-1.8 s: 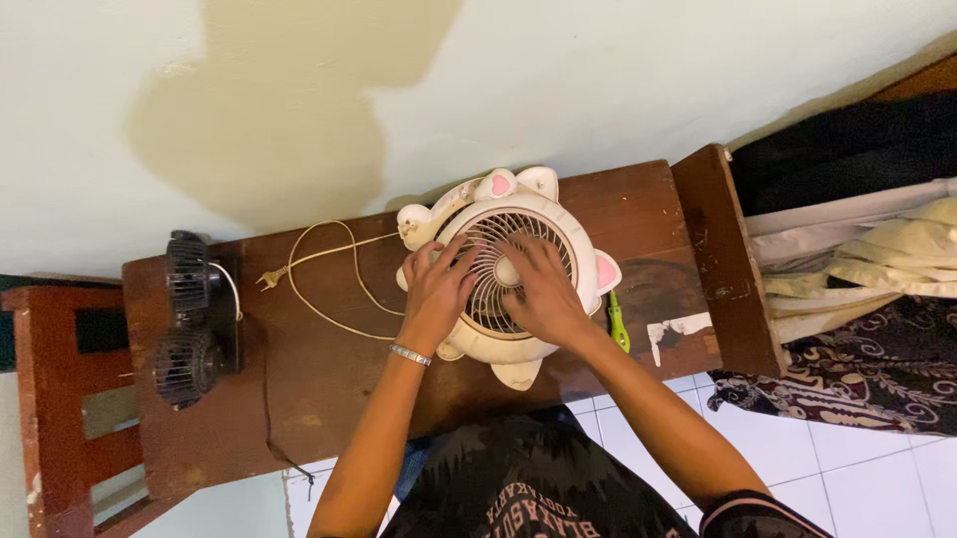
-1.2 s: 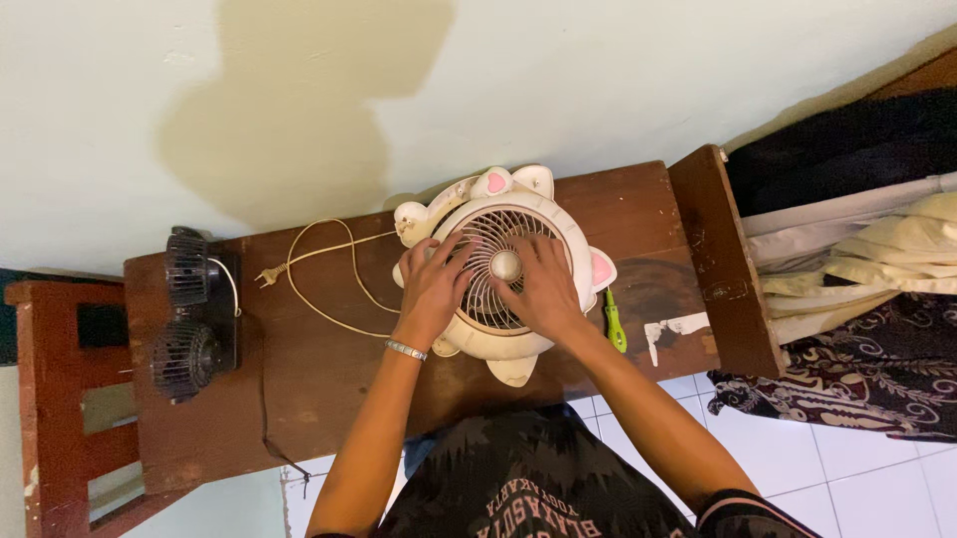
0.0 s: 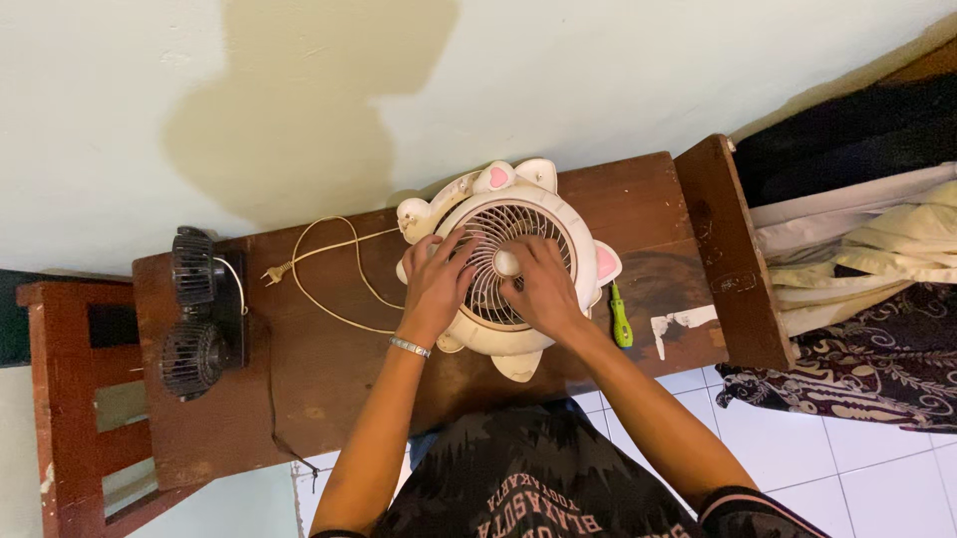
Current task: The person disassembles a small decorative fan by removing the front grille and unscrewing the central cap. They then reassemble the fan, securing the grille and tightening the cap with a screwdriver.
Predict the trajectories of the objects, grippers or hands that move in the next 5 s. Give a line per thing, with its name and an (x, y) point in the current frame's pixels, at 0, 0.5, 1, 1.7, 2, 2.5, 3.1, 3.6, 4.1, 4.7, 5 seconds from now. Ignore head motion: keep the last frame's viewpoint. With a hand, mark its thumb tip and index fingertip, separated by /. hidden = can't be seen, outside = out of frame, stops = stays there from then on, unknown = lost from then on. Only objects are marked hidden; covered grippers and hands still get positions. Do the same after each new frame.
small round white fan cap: (507, 262) (508, 261) (503, 263) (504, 263) (509, 263) (516, 264) (515, 259) (505, 258) (486, 270) (544, 286) (598, 271)
left hand: (474, 271)/(478, 239) (474, 271)/(475, 239) (473, 271)/(476, 237) (474, 271)/(475, 238) (475, 271)/(478, 239) (511, 286)/(523, 249) (514, 275)/(506, 240) (510, 274)/(497, 245) (491, 285)/(484, 264) (521, 289)/(542, 277) (517, 278)/(521, 268)
right hand: (508, 281)/(504, 248) (494, 278)/(516, 246) (510, 280)/(493, 249) (509, 283)/(493, 245) (521, 278)/(521, 238) (534, 289)/(541, 256) (534, 289)/(543, 256) (533, 288)/(543, 256) (523, 294)/(531, 259) (541, 307)/(560, 267) (587, 289)/(612, 256)

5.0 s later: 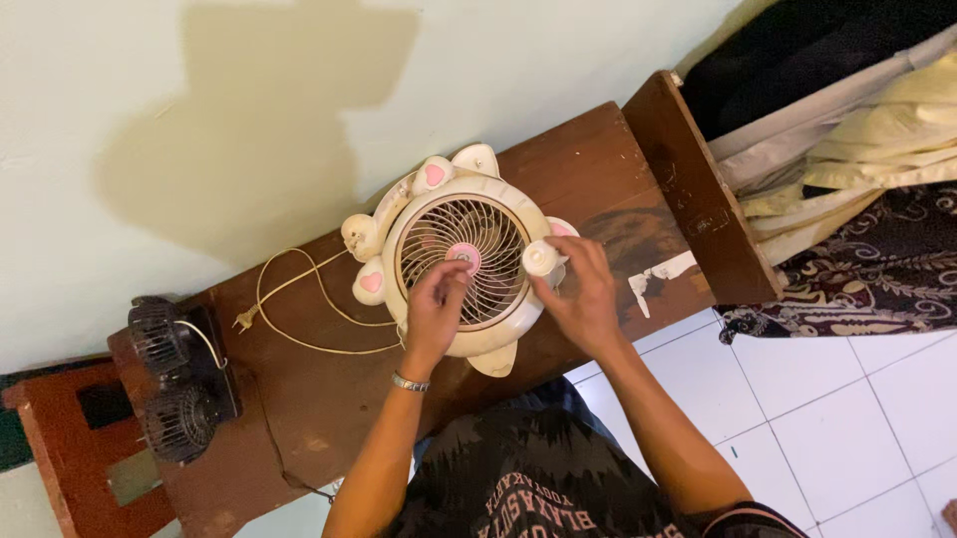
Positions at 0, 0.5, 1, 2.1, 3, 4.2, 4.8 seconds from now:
small round white fan cap: (540, 259) (605, 229) (600, 237) stops
left hand: (466, 277)/(470, 266) (472, 274)/(463, 247) (474, 269)/(474, 259) (442, 266)/(436, 262) (458, 267)/(450, 262) (459, 267)/(457, 254) (457, 267)/(453, 261)
right hand: (535, 277)/(551, 241) (598, 243)/(618, 217) (592, 251)/(609, 230) (516, 262)/(513, 249) (479, 261)/(482, 255) (502, 262)/(505, 237) (556, 247)/(562, 242)

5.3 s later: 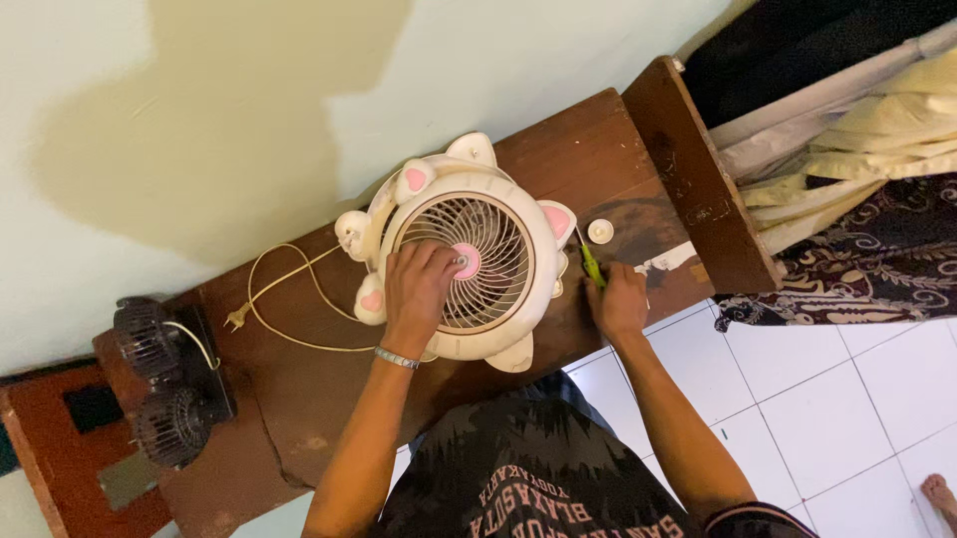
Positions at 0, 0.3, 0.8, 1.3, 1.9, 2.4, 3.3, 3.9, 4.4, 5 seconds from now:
white cat-shaped fan with pink accents: (464, 262) (466, 266) (457, 267) stops
green-handled screwdriver: (592, 266) (598, 268) (563, 253) (383, 266) (196, 304) (186, 312) (182, 340) (187, 348) (229, 329) (61, 416)
left hand: (460, 268)/(456, 259) (460, 271)/(456, 262) (461, 277)/(448, 261) (467, 289)/(451, 261) (465, 288)/(449, 262) (467, 286)/(451, 260) (456, 278)/(455, 260) (458, 271)/(454, 241) (462, 267)/(451, 235) (450, 272)/(447, 263)
right hand: (587, 283)/(603, 272) (591, 282)/(607, 277) (594, 266)/(596, 240) (530, 252)/(538, 211) (473, 259)/(470, 216) (455, 268)/(451, 224) (452, 278)/(431, 261) (435, 275)/(420, 246) (434, 250)/(457, 229) (458, 263)/(439, 234)

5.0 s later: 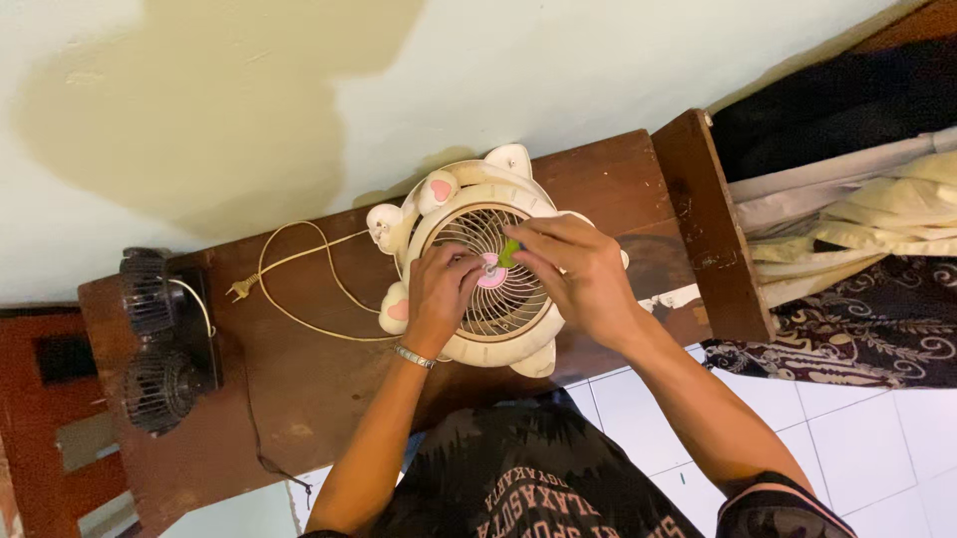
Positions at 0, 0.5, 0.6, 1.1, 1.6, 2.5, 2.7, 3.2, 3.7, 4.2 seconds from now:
left hand: (484, 271)/(483, 262) (481, 273)/(483, 260) (483, 274)/(485, 256) (495, 263)/(499, 236) (495, 270)/(490, 233) (504, 262)/(506, 233) (505, 261)/(500, 229) (499, 262)/(499, 235) stops
right hand: (519, 258)/(510, 226) (501, 276)/(486, 256) (498, 274)/(485, 253) (499, 260)/(500, 231) (501, 259)/(500, 223) (494, 257)/(522, 229) (502, 255)/(512, 224) (513, 265)/(494, 229) (497, 261)/(526, 229) (508, 264)/(499, 227)

